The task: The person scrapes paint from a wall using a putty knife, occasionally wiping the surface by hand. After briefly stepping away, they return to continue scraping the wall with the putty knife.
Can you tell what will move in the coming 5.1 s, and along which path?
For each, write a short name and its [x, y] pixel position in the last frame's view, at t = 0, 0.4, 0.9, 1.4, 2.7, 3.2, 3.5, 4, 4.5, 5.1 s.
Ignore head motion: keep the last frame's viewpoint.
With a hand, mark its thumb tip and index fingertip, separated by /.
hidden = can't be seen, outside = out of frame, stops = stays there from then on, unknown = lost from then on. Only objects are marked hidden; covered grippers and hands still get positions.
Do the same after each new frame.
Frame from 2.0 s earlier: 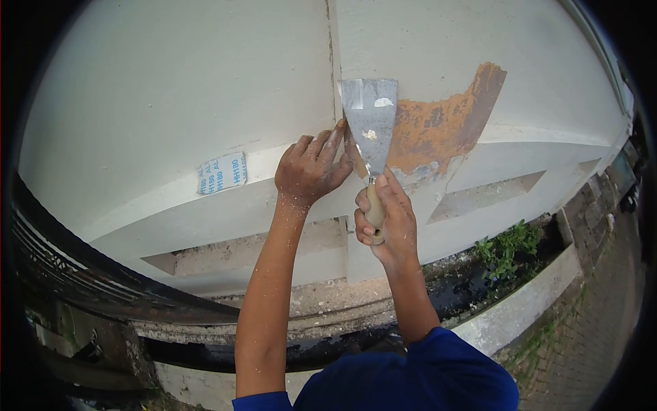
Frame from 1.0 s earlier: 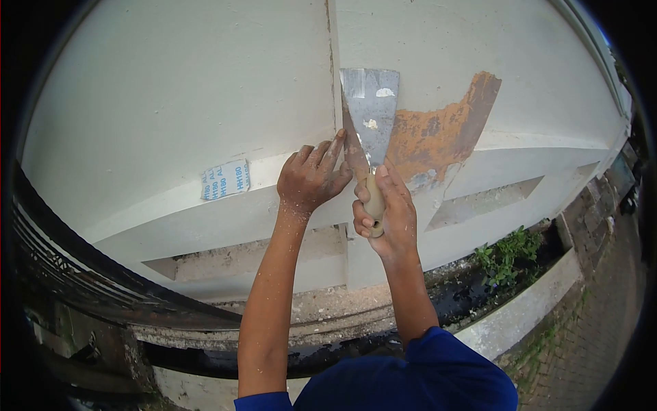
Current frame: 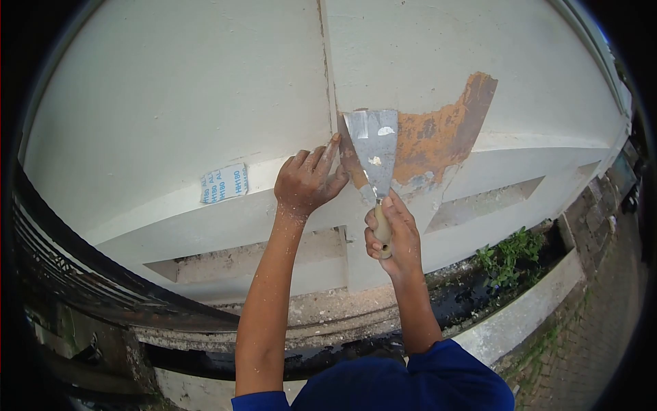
metal putty knife with beige handle: [378, 179] [381, 184] [377, 172] [389, 209] [464, 331] [457, 310] [430, 282] [406, 283] [420, 177] [405, 161]
left hand: [341, 165]/[334, 133] [340, 165]/[335, 133] [340, 166]/[335, 133] [339, 168]/[335, 134] [388, 216]/[402, 186] [353, 166]/[344, 122] [351, 163]/[333, 122] [349, 163]/[333, 122] [344, 159]/[334, 123] [343, 158]/[334, 123]
right hand: [388, 201]/[374, 185] [388, 201]/[374, 187] [386, 197]/[373, 182] [393, 229]/[382, 217] [457, 345]/[460, 338] [456, 325]/[457, 316] [439, 305]/[440, 301] [418, 308]/[412, 302] [430, 200]/[408, 195] [415, 180]/[393, 178]

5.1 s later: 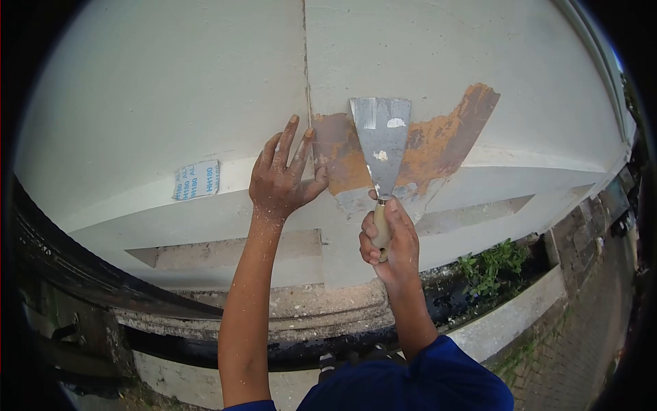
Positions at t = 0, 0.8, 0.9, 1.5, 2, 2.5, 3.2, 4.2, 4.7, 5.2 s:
metal putty knife with beige handle: [383, 176] [364, 177] [353, 191] [350, 202] [348, 194] [347, 198] hidden [346, 203] [348, 190] [345, 186]
left hand: [317, 164]/[310, 127] [318, 163]/[312, 130] [317, 162]/[312, 130] [319, 163]/[325, 133] [320, 165]/[324, 130] [319, 163]/[309, 126] [315, 161]/[307, 129] stops
right hand: [392, 198]/[368, 192] [370, 201]/[352, 188] [363, 212]/[347, 200] [358, 224]/[343, 205] [353, 219]/[343, 196] [352, 222]/[344, 200] unknown

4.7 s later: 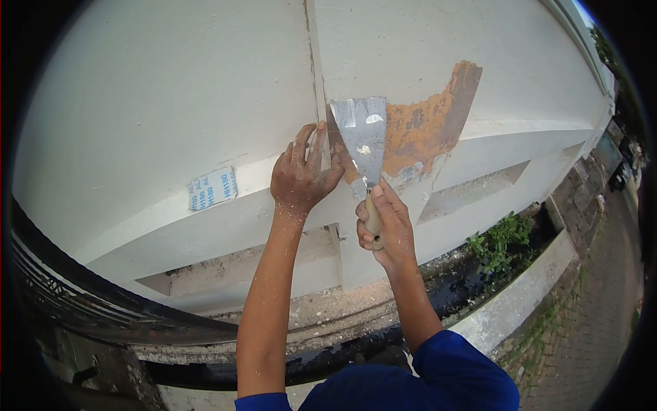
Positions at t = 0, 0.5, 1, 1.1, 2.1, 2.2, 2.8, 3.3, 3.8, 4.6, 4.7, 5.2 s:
metal putty knife with beige handle: [369, 170] [365, 166] [364, 181] [363, 168] [372, 175] [373, 177] [377, 170] [384, 176] [380, 165] [376, 177] [374, 164] [375, 181]
left hand: [332, 152]/[321, 122] [332, 150]/[320, 122] [332, 151]/[321, 122] [332, 150]/[317, 122] [333, 153]/[326, 129] [334, 155]/[326, 129] [333, 153]/[325, 128] [332, 154]/[325, 131] stops
right hand: [376, 189]/[364, 172] [373, 187]/[362, 171] [374, 195]/[361, 178] [371, 189]/[359, 172] [380, 192]/[367, 178] [384, 194]/[370, 179] [386, 189]/[373, 172] [391, 189]/[378, 175] [389, 184]/[375, 168] [382, 194]/[371, 178] [381, 184]/[370, 168] [383, 196]/[371, 179]

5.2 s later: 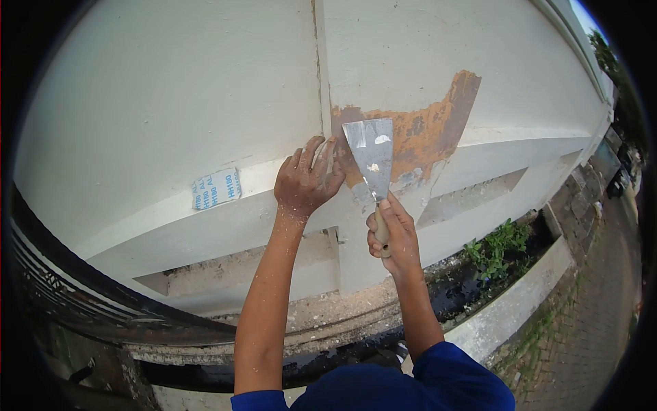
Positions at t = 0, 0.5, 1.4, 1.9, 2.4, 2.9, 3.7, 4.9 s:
metal putty knife with beige handle: [377, 185] [377, 175] [376, 178] [376, 176] [377, 175] [372, 174] [378, 184] [376, 170]

